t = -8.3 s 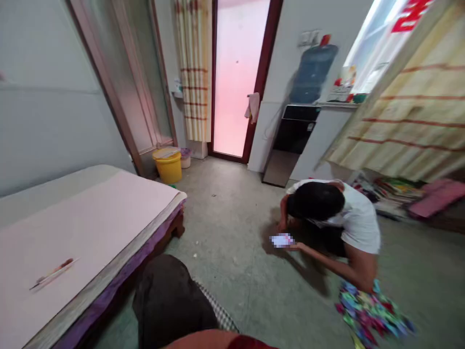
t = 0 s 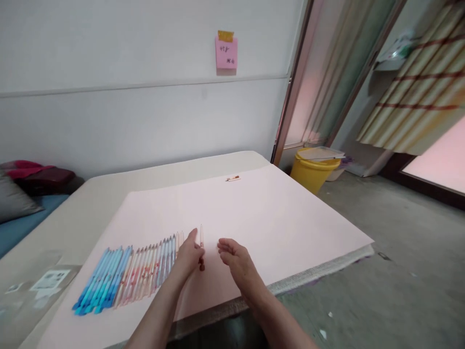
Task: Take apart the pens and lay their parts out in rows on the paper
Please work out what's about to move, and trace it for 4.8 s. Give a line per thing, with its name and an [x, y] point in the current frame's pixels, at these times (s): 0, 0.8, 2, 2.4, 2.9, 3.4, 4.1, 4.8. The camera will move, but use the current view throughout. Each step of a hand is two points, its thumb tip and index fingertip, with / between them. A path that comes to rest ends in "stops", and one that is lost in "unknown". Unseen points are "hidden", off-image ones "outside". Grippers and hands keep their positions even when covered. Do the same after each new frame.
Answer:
cream pen with brown end: [201, 248] [225, 248] [213, 249] [209, 248] [210, 249] [210, 250] [213, 247] [214, 244]
left hand: [204, 247]/[198, 228] [219, 240]/[214, 230] [204, 232]/[209, 230] [203, 233]/[205, 233] [204, 234]/[208, 233] [207, 236]/[210, 240] [209, 237]/[211, 234] [211, 239]/[214, 230]
right hand: [221, 254]/[218, 241] [225, 245]/[220, 248] [215, 249]/[212, 259] [212, 252]/[210, 263] [212, 248]/[209, 261] [213, 247]/[210, 260] [215, 251]/[212, 260] [219, 252]/[218, 261]

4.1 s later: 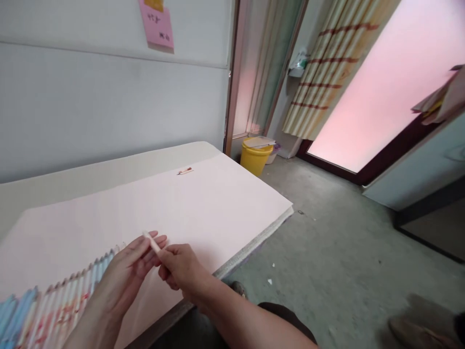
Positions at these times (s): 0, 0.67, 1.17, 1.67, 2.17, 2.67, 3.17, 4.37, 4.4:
cream pen with brown end: [158, 250] [160, 247] [159, 250] [155, 254] [156, 259] [157, 262] [157, 263] [161, 256] [163, 256]
left hand: [152, 241]/[155, 237] [156, 242]/[161, 231] [155, 242]/[158, 238] [147, 242]/[145, 243] [143, 242]/[141, 244] [132, 244]/[129, 244] [125, 246]/[125, 244] [148, 246]/[148, 246] [148, 246]/[147, 246]
right hand: [160, 254]/[158, 265] [165, 254]/[164, 264] [161, 254]/[162, 263] [160, 260]/[156, 266] [159, 265]/[156, 267] [161, 269]/[158, 272] [162, 270]/[158, 274] [165, 258]/[162, 267] [164, 260]/[161, 270]

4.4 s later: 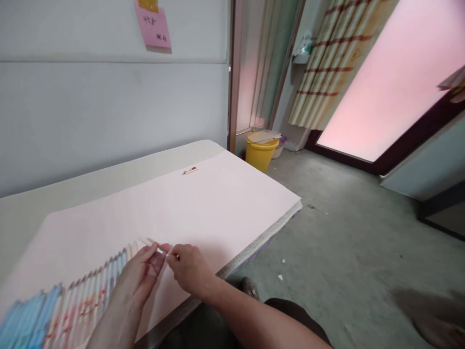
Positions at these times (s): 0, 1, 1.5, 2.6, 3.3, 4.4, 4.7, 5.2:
cream pen with brown end: [169, 254] [181, 251] [183, 245] [184, 242] [192, 226] [183, 240] [194, 235] [182, 246]
white pen refill: [161, 251] [158, 248] [149, 249] [166, 242] [171, 231] [158, 242] [170, 248] [177, 249]
right hand: [171, 258]/[168, 267] [177, 249]/[174, 249] [181, 238]/[177, 234] [175, 237]/[170, 237] [190, 221]/[188, 224] [177, 242]/[176, 240] [190, 231]/[186, 226] [180, 245]/[177, 243]

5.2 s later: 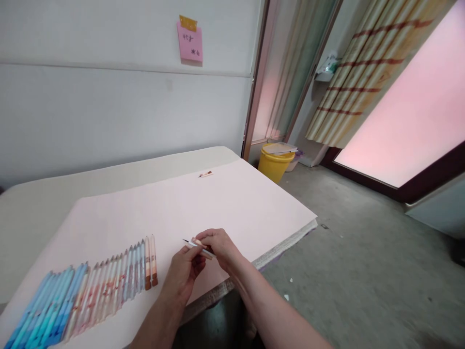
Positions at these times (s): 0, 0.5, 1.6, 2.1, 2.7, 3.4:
cream pen with brown end: [202, 244] [199, 243] [194, 241] [192, 238] [195, 237] [205, 225]
white pen refill: [196, 247] [193, 244] [191, 244] [185, 242] [183, 242] [198, 230]
left hand: [203, 245]/[202, 243] [199, 242]/[197, 242] [198, 241]/[195, 241] [192, 239]/[188, 237] [193, 239]/[190, 237] [192, 240]/[193, 237]
right hand: [201, 243]/[197, 241] [201, 243]/[198, 241] [201, 241]/[197, 240] [198, 238]/[199, 234] [198, 241]/[198, 237] [209, 230]/[209, 228]

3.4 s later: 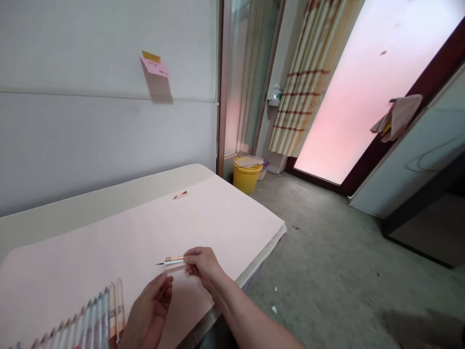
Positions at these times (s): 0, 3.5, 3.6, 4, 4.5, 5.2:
cream pen with brown end: [178, 259] [184, 199] stops
cream pen with brown end: [120, 309] [120, 309] [120, 309] hidden hidden [155, 299]
left hand: [167, 276]/[167, 273] [158, 339]/[157, 348] [134, 325]/[129, 339] unknown
right hand: [185, 260]/[185, 257] [168, 308]/[168, 311] [167, 313]/[170, 315] [165, 317]/[173, 311] [160, 313]/[154, 315] [162, 301]/[159, 312]

